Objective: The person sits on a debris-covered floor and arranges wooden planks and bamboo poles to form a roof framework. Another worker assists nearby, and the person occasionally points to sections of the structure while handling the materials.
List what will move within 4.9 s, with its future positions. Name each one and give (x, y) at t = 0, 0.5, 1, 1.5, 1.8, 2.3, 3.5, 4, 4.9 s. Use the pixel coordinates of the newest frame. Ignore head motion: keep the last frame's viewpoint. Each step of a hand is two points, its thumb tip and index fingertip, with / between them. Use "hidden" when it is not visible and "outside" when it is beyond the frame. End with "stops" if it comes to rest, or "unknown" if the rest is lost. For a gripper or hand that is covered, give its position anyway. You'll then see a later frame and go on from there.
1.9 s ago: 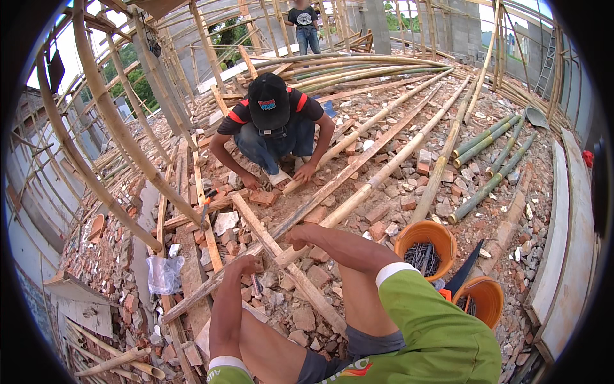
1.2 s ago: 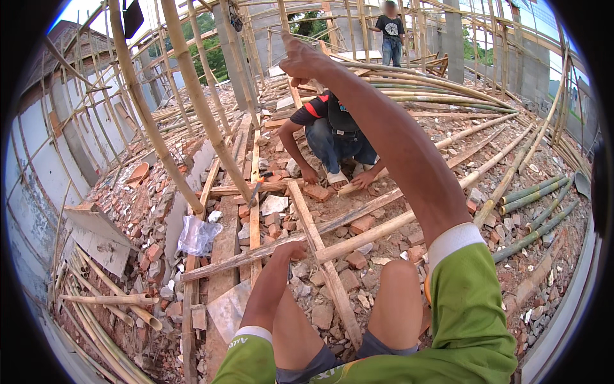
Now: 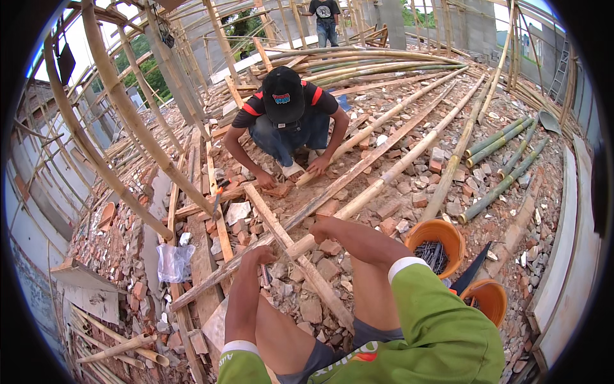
left hand: (273, 262)/(269, 257) (273, 265)/(268, 260) (271, 266)/(266, 263) (269, 266)/(264, 260) (273, 269)/(269, 261) (292, 273)/(289, 264) stops
right hand: (316, 239)/(313, 236) (303, 248)/(304, 247) (303, 247)/(305, 245) (304, 247)/(304, 245) (304, 247)/(299, 245) (310, 238)/(309, 231) (327, 206)/(334, 183) (322, 214)/(327, 197) (320, 222)/(323, 220)

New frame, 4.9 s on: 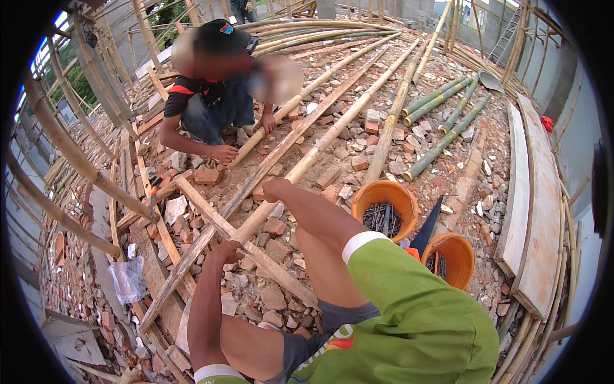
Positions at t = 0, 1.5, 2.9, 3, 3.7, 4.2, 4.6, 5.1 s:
short pale wooden plank: (244, 245) (250, 245) (246, 248) (246, 248) (255, 256) (257, 258) (261, 260) (263, 264)
long pale bamboo pole: (341, 125) (337, 120) (339, 122) (340, 120) (331, 137) (326, 149) (326, 152) (342, 133)
left hand: (244, 256)/(241, 244) (240, 226)/(239, 240) (235, 224)/(233, 235) (238, 224)/(237, 235) (247, 232)/(248, 242) (251, 230)/(250, 241) (248, 235)/(243, 242) (293, 262)/(279, 272)
right hand: (267, 196)/(271, 193) (244, 224)/(237, 213) (271, 233)/(259, 219) (275, 236)/(262, 220) (299, 237)/(288, 221) (288, 251)/(267, 229) (278, 250)/(259, 231) (265, 248)/(242, 228)

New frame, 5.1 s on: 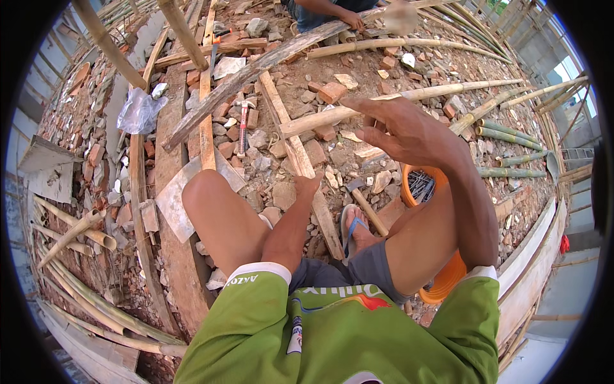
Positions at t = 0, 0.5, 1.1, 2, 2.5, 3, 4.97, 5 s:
left hand: (318, 174)/(297, 176) (325, 183)/(297, 177) (314, 184)/(294, 178) (295, 103)/(284, 93) (246, 125)/(245, 115) (276, 110)/(268, 100) (273, 116)/(265, 112) (275, 115)/(266, 111)
right hand: (365, 133)/(350, 101) (388, 157)/(368, 121) (418, 176)/(393, 136) (361, 152)/(355, 141) (323, 157)/(315, 147) (326, 143)/(320, 132) (328, 144)/(324, 134) (329, 144)/(325, 134)

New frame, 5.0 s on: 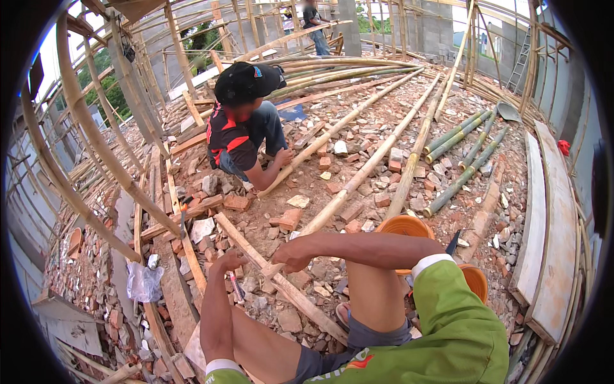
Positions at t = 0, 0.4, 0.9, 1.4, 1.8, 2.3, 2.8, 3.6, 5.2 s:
left hand: (247, 261)/(240, 260) (245, 261)/(238, 259) (245, 262)/(240, 259) (255, 255)/(252, 251) (267, 250)/(261, 246) (254, 262)/(246, 253) (224, 245)/(213, 236) (292, 250)/(290, 237) (284, 279)/(280, 266)
right hand: (287, 271)/(282, 264) (286, 269)/(281, 261) (285, 266)/(279, 259) (341, 147)/(351, 121) (436, 172)/(442, 151) (463, 118)/(471, 97) (429, 97)/(440, 78) (289, 214)/(289, 201) (350, 153)/(352, 154)

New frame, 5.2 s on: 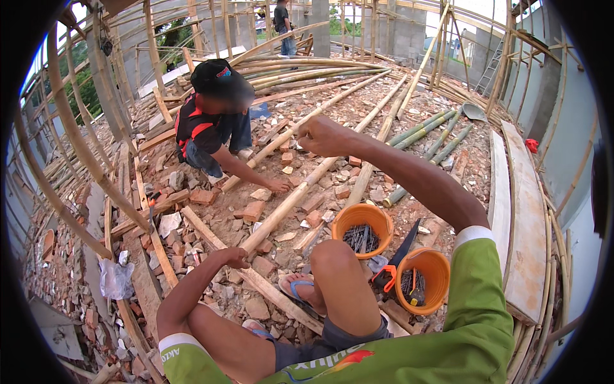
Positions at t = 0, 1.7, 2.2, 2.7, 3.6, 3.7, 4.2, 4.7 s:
right hand: (303, 142)/(305, 143) (218, 251)/(238, 251) (218, 254)/(235, 254) (219, 253)/(236, 252) (219, 256)/(234, 253) (219, 255)/(237, 253) (246, 188)/(249, 175) (259, 152)/(272, 138)

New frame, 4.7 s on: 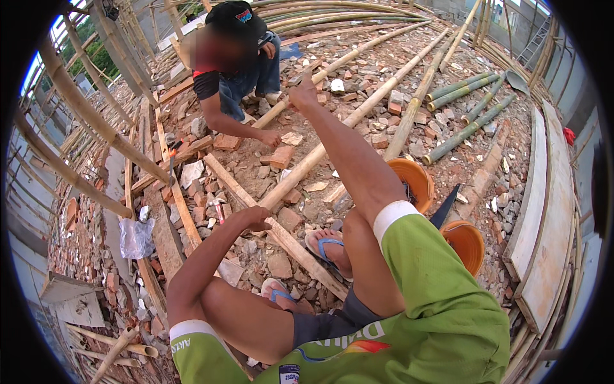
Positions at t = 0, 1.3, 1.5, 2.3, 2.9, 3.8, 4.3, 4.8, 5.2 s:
right hand: (293, 92)/(309, 77) (310, 79)/(324, 63) (315, 80)/(333, 65) (312, 108)/(314, 105) (312, 106)/(314, 103) (313, 108)/(316, 104) (312, 107)/(313, 104) (320, 109)/(313, 98) (311, 116)/(311, 112)

